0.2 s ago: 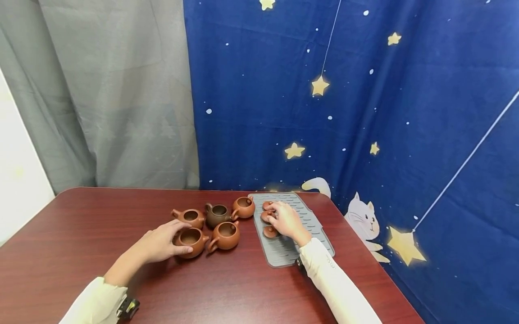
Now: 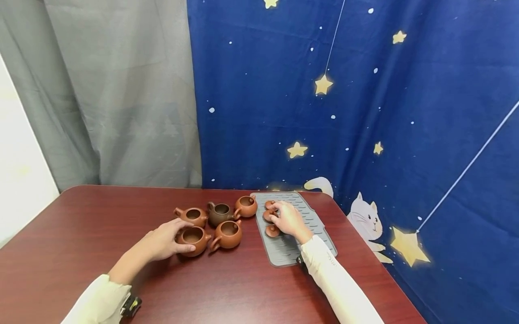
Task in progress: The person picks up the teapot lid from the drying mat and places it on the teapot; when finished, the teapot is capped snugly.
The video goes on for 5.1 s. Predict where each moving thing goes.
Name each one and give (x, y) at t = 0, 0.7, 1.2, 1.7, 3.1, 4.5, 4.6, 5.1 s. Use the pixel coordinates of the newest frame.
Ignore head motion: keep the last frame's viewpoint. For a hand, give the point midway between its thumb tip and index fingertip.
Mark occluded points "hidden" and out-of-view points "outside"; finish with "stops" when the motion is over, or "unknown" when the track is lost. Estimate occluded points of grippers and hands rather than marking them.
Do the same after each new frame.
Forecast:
reddish clay teapot lid: (269, 216) (270, 216) (269, 216) (263, 213) (226, 220) (203, 227) (202, 227) (197, 229)
right hand: (264, 213) (264, 215) (263, 215) (258, 211) (222, 216) (199, 224) (198, 224) (194, 226)

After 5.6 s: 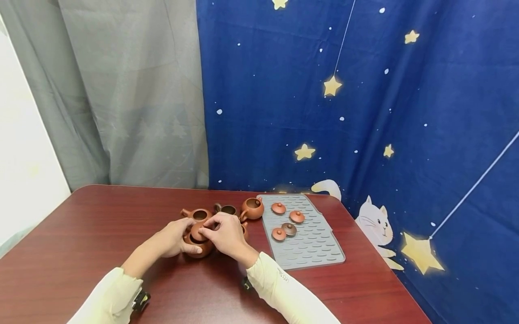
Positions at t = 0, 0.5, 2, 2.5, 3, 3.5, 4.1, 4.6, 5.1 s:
left hand: (196, 241) (196, 242) (195, 240) (196, 241) (196, 241) (196, 240) (202, 237) (215, 235) (224, 234)
right hand: (197, 230) (196, 232) (194, 233) (195, 233) (195, 233) (204, 234) (216, 233) (225, 230) (233, 228)

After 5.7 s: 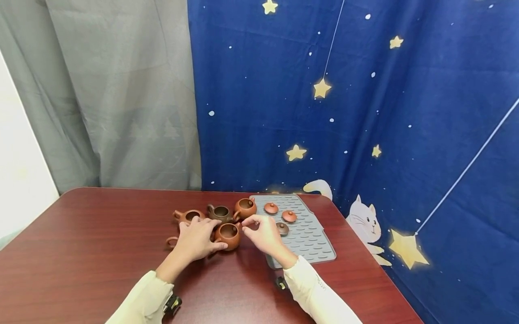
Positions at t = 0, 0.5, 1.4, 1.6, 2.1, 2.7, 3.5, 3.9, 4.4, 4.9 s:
right hand: (238, 227) (252, 222) (270, 216) (273, 216) (279, 216) stops

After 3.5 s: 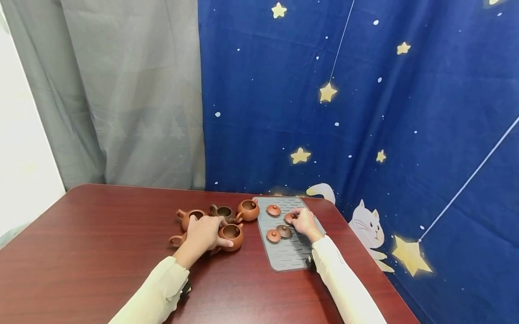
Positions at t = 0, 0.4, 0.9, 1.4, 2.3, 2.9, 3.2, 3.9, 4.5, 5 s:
reddish clay teapot lid: (291, 219) (291, 220) (291, 221) (289, 220) (276, 218) (264, 220) (259, 221) (251, 220) (243, 224) (237, 225)
right hand: (286, 218) (286, 218) (288, 220) (285, 218) (270, 215) (259, 216) (254, 218) (248, 217) (239, 221) (233, 223)

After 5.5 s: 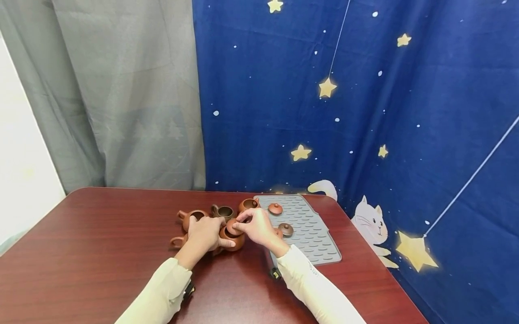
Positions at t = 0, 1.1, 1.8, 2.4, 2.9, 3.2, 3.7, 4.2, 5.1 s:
left hand: (225, 237) (224, 238) (224, 239) (224, 238) (224, 236) (216, 222) (194, 212) (189, 215) (190, 218)
right hand: (229, 225) (228, 227) (228, 228) (229, 228) (229, 228) (229, 228) (239, 222) (250, 214) (267, 220)

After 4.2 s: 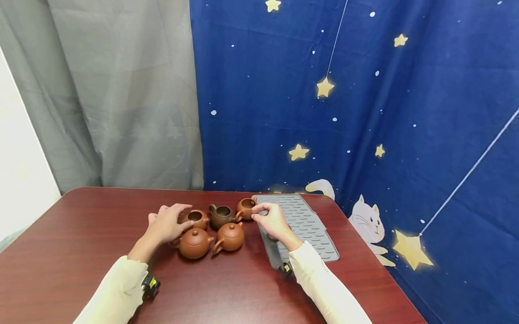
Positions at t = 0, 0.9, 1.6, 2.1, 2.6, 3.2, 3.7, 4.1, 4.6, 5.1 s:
small reddish clay teapot lid: hidden (274, 234) (274, 234) (273, 234) (272, 234) (265, 226) (255, 221) (248, 217) (235, 217) (229, 214)
right hand: (248, 214) (265, 219) (269, 231) (268, 234) (267, 233) (259, 225) (250, 220) (243, 216) (229, 215) (224, 214)

